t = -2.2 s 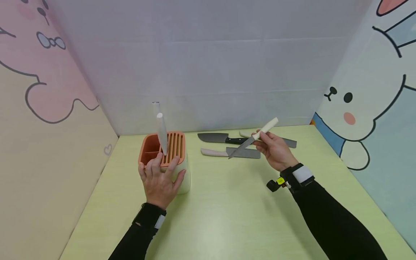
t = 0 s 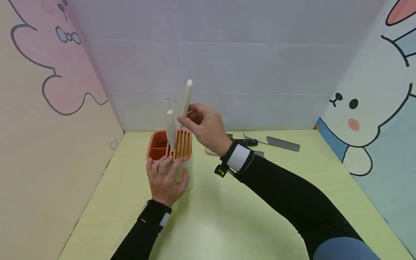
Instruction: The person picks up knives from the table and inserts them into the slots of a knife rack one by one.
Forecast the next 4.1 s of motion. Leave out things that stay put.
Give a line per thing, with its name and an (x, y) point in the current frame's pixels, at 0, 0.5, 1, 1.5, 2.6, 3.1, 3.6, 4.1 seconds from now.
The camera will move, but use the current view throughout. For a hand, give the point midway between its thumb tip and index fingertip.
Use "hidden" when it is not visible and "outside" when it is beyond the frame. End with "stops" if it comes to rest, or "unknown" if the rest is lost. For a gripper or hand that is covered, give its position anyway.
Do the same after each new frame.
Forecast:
small white-handled knife: (184, 112) (179, 124) (175, 137) (176, 144) stops
right hand: (180, 116) (175, 127) (172, 139) (173, 145) (194, 146) (242, 140) (246, 152) (229, 158)

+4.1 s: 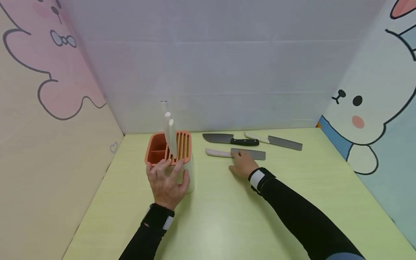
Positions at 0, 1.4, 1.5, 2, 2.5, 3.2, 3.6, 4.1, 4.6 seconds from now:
pale pink-handled knife: (235, 153) (242, 165) (243, 165) (243, 165) (241, 166) (234, 146) (225, 125) (211, 99) (197, 90)
right hand: (230, 159) (234, 169) (234, 169) (236, 165) (234, 168) (229, 148) (221, 124) (209, 100) (194, 92)

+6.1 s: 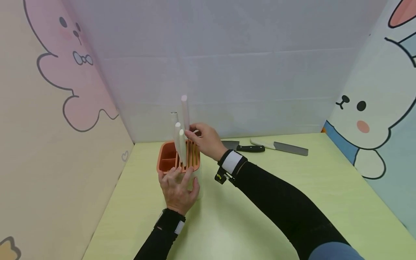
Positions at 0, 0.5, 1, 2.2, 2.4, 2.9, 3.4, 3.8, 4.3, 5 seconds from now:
pale pink-handled knife: (187, 130) (189, 140) (189, 144) stops
black-handled knife: (237, 147) (237, 147) (237, 147) (237, 147) (237, 147) (237, 147) (241, 145) (241, 145) (244, 149) (250, 165)
right hand: (185, 132) (186, 142) (188, 146) (242, 150) (250, 154) (244, 158) (238, 155) (239, 156) (242, 159) (249, 177)

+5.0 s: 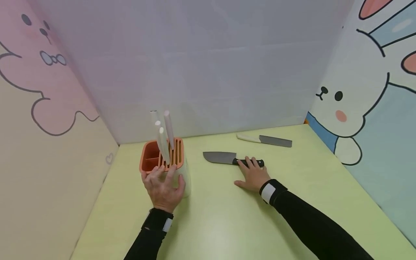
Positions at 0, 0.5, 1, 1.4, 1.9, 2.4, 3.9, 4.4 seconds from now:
black-handled knife: (233, 159) (238, 174) (242, 184) (243, 186) (243, 187) (243, 187) (243, 188) (239, 182)
left hand: (176, 170) (176, 170) (175, 171) (175, 171) (174, 177) (231, 197) (243, 191) (239, 185)
right hand: (236, 171) (242, 188) (247, 200) (249, 203) (260, 189) (266, 191) (267, 193) (261, 187)

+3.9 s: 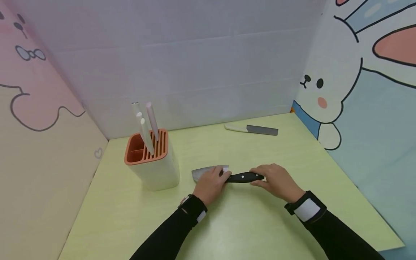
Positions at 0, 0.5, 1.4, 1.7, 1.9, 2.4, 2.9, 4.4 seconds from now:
black-handled knife: (228, 176) (222, 168) (212, 165) (211, 161) (213, 153) (202, 131) (176, 117) (155, 127)
left hand: (228, 178) (223, 171) (216, 166) (212, 165) (195, 166) (149, 161) (154, 161) (155, 161)
right hand: (250, 178) (240, 172) (210, 165) (210, 163) (213, 155) (201, 131) (174, 111) (147, 116)

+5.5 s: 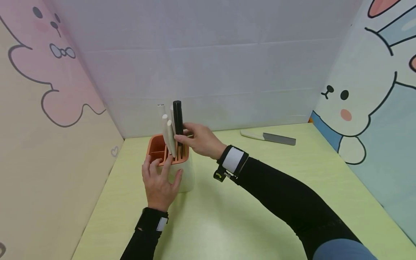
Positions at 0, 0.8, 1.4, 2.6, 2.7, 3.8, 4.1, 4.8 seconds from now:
right hand: (174, 134) (176, 145) (179, 149) (181, 149) (181, 149) (196, 154) (235, 150) (271, 144)

